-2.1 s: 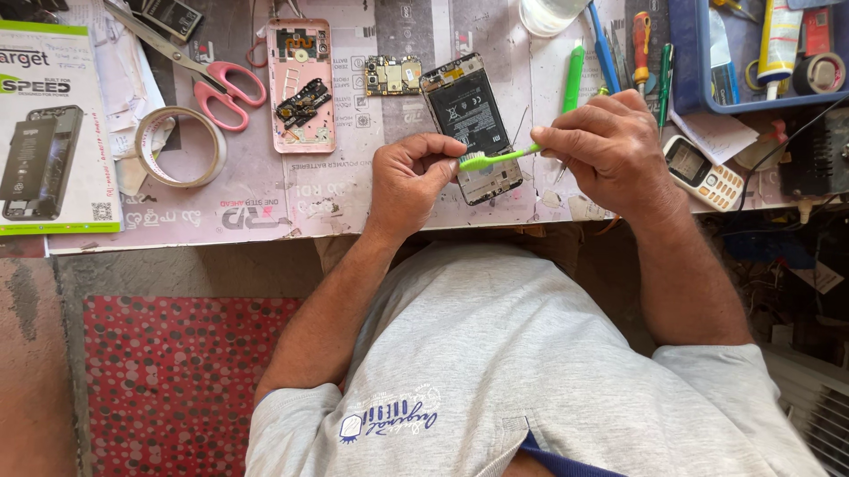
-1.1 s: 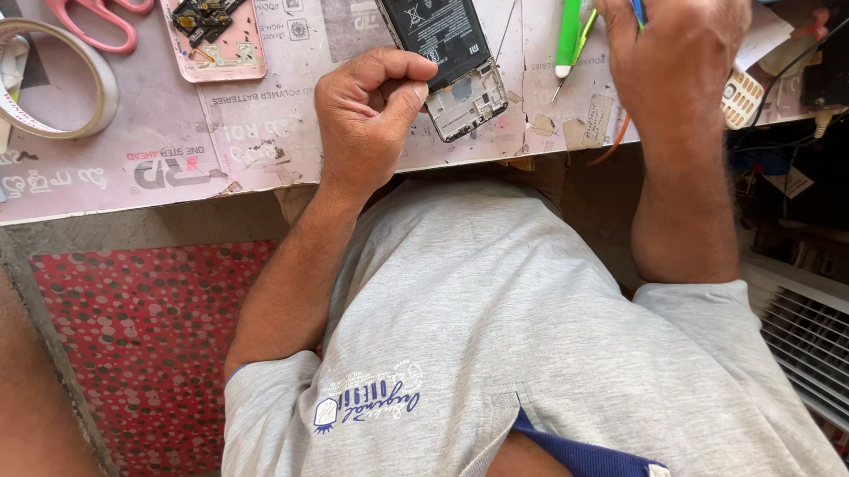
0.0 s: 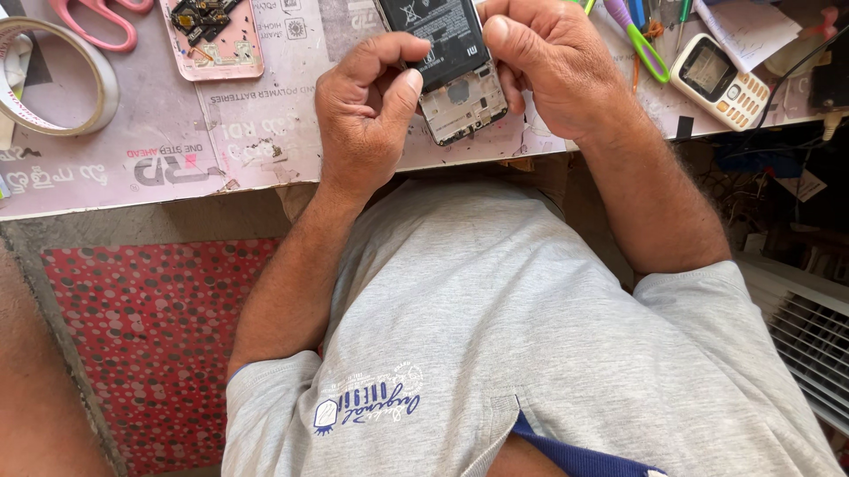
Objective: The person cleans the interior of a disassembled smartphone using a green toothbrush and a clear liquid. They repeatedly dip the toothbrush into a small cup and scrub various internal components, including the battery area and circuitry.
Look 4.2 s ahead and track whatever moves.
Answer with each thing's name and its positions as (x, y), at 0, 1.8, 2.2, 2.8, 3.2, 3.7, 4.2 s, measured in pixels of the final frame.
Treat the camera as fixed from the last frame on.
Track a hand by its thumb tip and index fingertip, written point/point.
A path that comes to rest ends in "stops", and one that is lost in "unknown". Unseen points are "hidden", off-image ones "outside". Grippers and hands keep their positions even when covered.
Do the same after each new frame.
opened smartphone frame with black battery: (444, 46) (386, 62) stops
left hand: (416, 76)/(422, 48) (319, 116)/(247, 35) (221, 125)/(203, 69) (234, 125)/(207, 70) (214, 123)/(217, 105) (290, 86)/(279, 127) (318, 98)/(297, 134)

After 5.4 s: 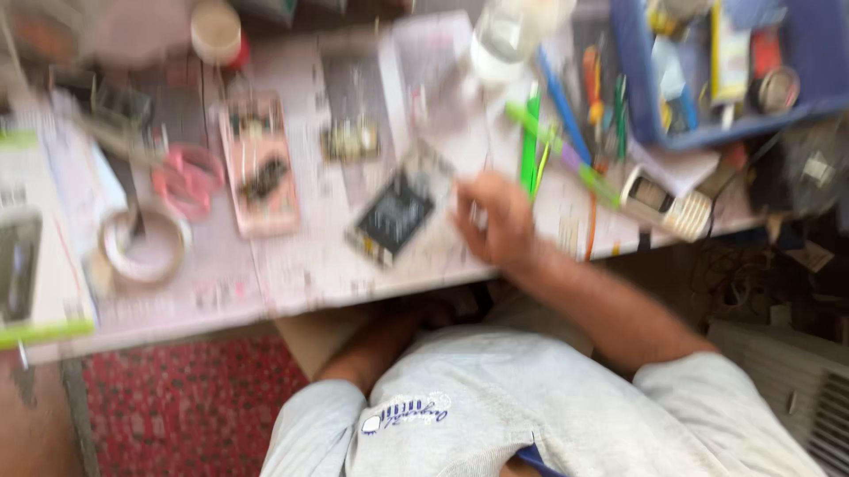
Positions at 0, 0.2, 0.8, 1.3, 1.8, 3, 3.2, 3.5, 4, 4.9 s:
green and purple toothbrush: (562, 152) (562, 152) (562, 152) (562, 152) (562, 152) (562, 152) (562, 152) (562, 152) (517, 172) (551, 118)
small black and gold circuit board: (260, 183) (260, 183) (260, 183) (260, 183) (260, 183) (260, 183) (272, 186) (289, 190) (332, 184) hidden
left hand: (455, 330)/(448, 323) (458, 303)/(453, 294) (459, 298)/(459, 282) (464, 334)/(462, 314) (469, 340)/(468, 320) (298, 208)/(304, 200) (292, 211)/(296, 201) (269, 208)/(274, 195) (322, 188)/(320, 184) outside
right hand: (452, 210)/(462, 190) (438, 243)/(448, 217) (440, 254)/(450, 230) (437, 235)/(445, 222) (431, 225)/(440, 214) (459, 227)/(471, 213) (446, 237)/(456, 226) (420, 278)/(430, 265) (507, 180)/(519, 170) (530, 133)/(543, 99)

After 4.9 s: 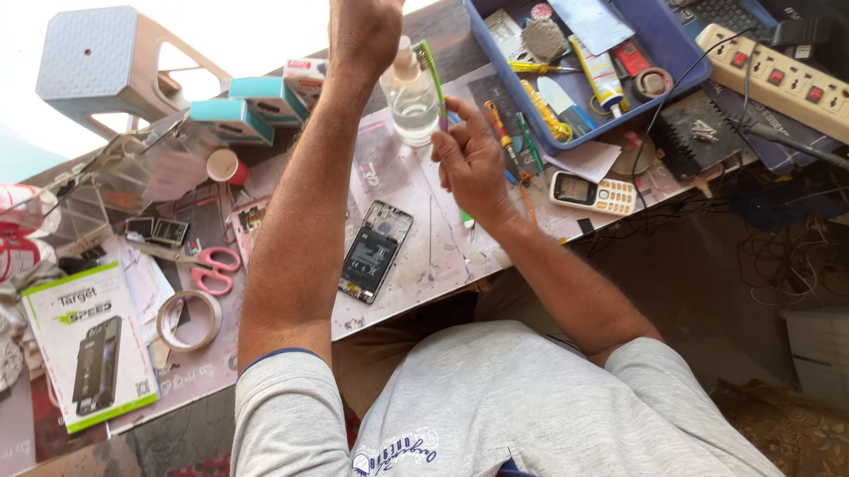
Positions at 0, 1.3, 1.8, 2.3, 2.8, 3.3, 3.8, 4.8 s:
green and purple toothbrush: (442, 117) (447, 118) (425, 216) (403, 235) (400, 232) (403, 236) (410, 221) (418, 206)
small black and gold circuit board: hidden hidden (350, 192) (327, 244) (321, 254) (336, 244) (345, 232) (343, 214)
left hand: outside outside/(415, 2) (358, 180)/(364, 171) (355, 225)/(372, 209) (350, 233)/(366, 217) (359, 222)/(374, 203) (361, 215)/(377, 202) (356, 199)/(370, 181)
right hand: (435, 135)/(441, 103) (441, 135)/(441, 102) (439, 235)/(433, 200) (424, 244)/(407, 223) (419, 242)/(399, 224) (423, 246)/(403, 225) (430, 231)/(410, 210) (430, 217)/(416, 190)

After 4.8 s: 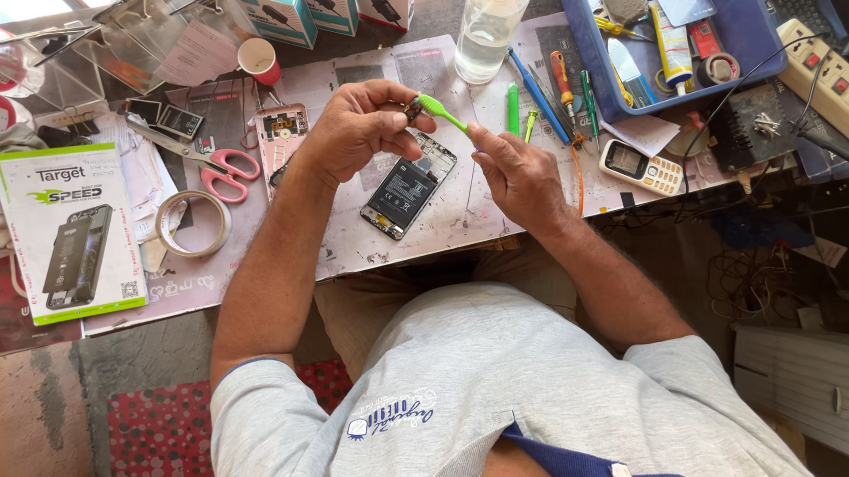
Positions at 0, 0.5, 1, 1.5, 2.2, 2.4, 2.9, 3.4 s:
small black and gold circuit board: (413, 110) (416, 115) (418, 117) (418, 121) (414, 133) (415, 133) (414, 124) (417, 134)
left hand: (403, 116)/(420, 103) (404, 123)/(417, 108) (418, 128)/(427, 113) (410, 110)/(419, 103) (402, 123)/(420, 109) (404, 122)/(421, 106) (401, 117)/(414, 101) (409, 124)/(423, 112)
right hand: (472, 157)/(469, 122) (474, 159)/(474, 130) (475, 159)/(472, 133) (473, 156)/(469, 125) (476, 161)/(468, 131) (474, 164)/(468, 131) (480, 166)/(480, 138) (475, 165)/(475, 137)

